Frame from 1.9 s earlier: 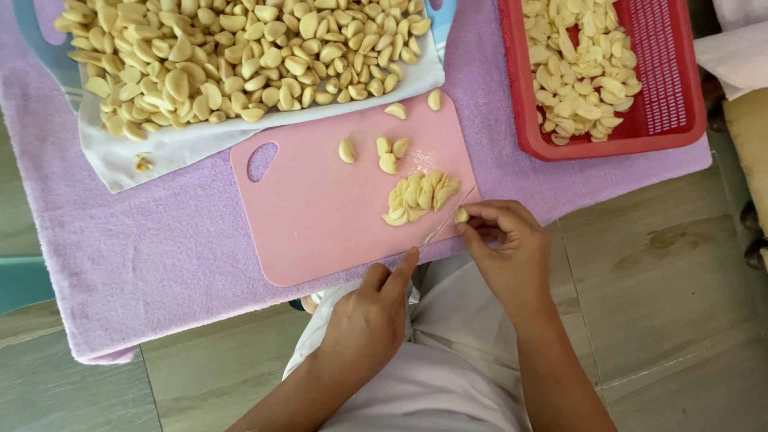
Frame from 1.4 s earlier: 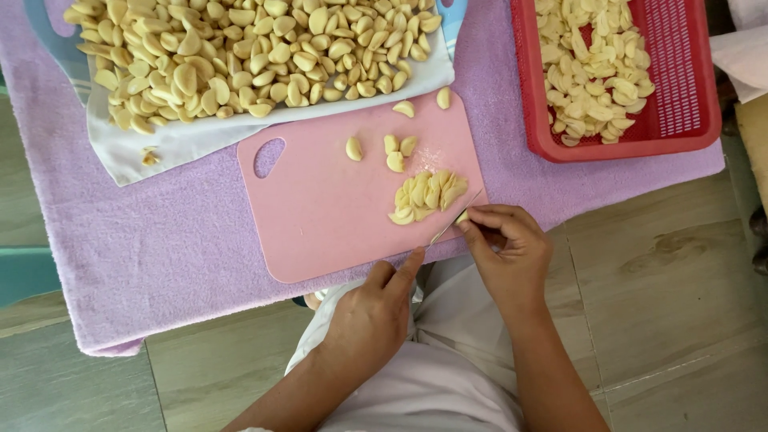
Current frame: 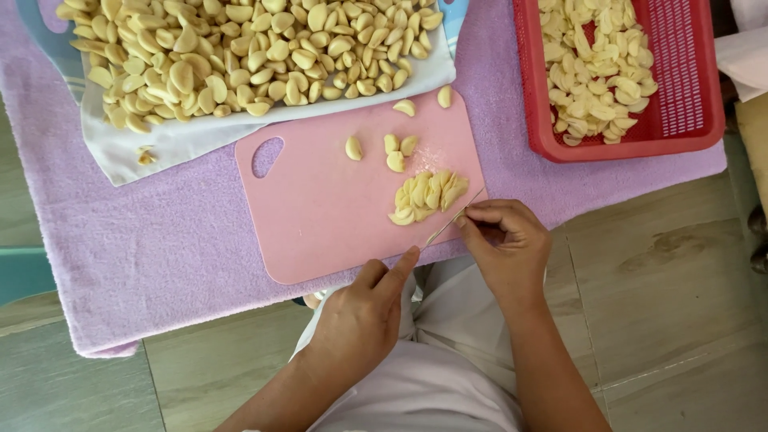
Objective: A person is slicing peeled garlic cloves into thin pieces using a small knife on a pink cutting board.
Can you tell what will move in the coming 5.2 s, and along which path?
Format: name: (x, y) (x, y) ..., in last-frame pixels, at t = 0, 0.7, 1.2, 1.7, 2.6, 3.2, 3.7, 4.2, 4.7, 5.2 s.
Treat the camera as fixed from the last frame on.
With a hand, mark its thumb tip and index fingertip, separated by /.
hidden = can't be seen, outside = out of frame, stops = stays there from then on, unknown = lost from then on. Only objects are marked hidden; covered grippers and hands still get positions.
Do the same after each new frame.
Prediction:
small knife: (445, 228) (449, 221) (448, 221) (441, 219) (447, 224) (451, 220) (447, 219) (447, 227) (449, 225) (459, 211)
left hand: (393, 292)/(412, 249) (398, 282)/(418, 243) (392, 286)/(420, 242) (387, 285)/(411, 242) (388, 293)/(415, 250) (397, 281)/(426, 238) (386, 287)/(418, 242) (389, 293)/(413, 252) (392, 290)/(417, 248) (406, 273)/(435, 228)

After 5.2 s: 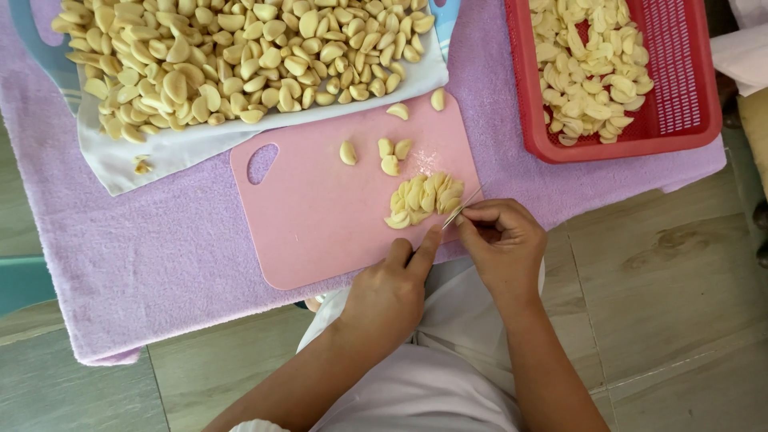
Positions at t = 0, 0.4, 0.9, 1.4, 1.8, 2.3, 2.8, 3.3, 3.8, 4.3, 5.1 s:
small knife: (456, 212) (442, 227) (447, 227) (448, 225) (447, 224) (444, 227) (444, 227) (432, 216) (431, 214) (433, 222) (443, 230)
left hand: (404, 276)/(433, 231) (379, 297)/(409, 254) (391, 295)/(414, 250) (391, 293)/(415, 250) (395, 287)/(423, 242) (380, 297)/(413, 250) (381, 296)/(413, 252) (376, 294)/(395, 248) (377, 288)/(393, 247) (379, 293)/(396, 252) (384, 297)/(406, 255)
right hand: (463, 217)/(464, 215) (464, 217)/(464, 216) (463, 220)/(466, 216) (465, 218)/(466, 217) (462, 217)/(465, 215) (464, 218)/(464, 217) (466, 220)/(466, 218) (465, 222)/(467, 214) (458, 227)/(460, 206) (471, 224)/(470, 208) (341, 26)/(328, 10)

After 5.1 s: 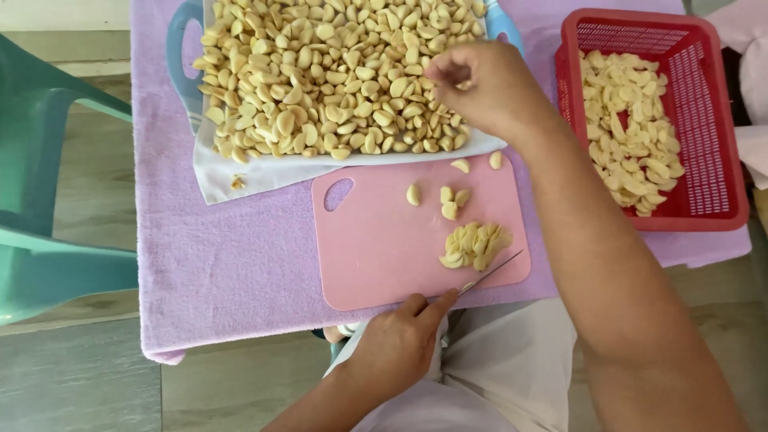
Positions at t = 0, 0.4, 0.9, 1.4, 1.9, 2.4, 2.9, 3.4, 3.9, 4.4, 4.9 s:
peeled garlic clove: (496, 160) (498, 159) (520, 237) (509, 257) (507, 257) stops
right hand: (433, 91)/(424, 78) (493, 166)/(492, 160) (525, 247)/(527, 224) (508, 265)/(511, 251) (507, 264)/(513, 252) (504, 265)/(513, 255) stops

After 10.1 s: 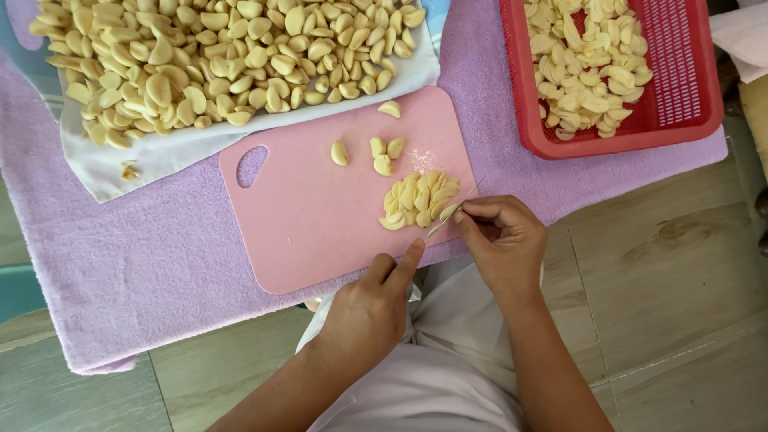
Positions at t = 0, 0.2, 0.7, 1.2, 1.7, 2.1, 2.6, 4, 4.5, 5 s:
peeled garlic clove: (390, 108) (390, 108) (390, 108) (390, 108) (390, 108) (390, 108) (390, 108) (390, 108) (434, 137) (455, 208)
left hand: (390, 290)/(416, 244) (397, 285)/(420, 237) (378, 300)/(406, 253) (386, 298)/(407, 253) (389, 291)/(410, 248) (395, 282)/(417, 241) (402, 278)/(427, 231) (395, 273)/(416, 226) (394, 276)/(412, 229) (394, 280)/(407, 235)
right hand: (459, 214)/(464, 208) (458, 213)/(464, 206) (457, 213)/(463, 207) (458, 213)/(464, 209) (459, 213)/(463, 208) (461, 213)/(464, 208) (461, 213)/(465, 206) (365, 85)/(361, 76) (435, 150)/(435, 125) (454, 216)/(462, 204)

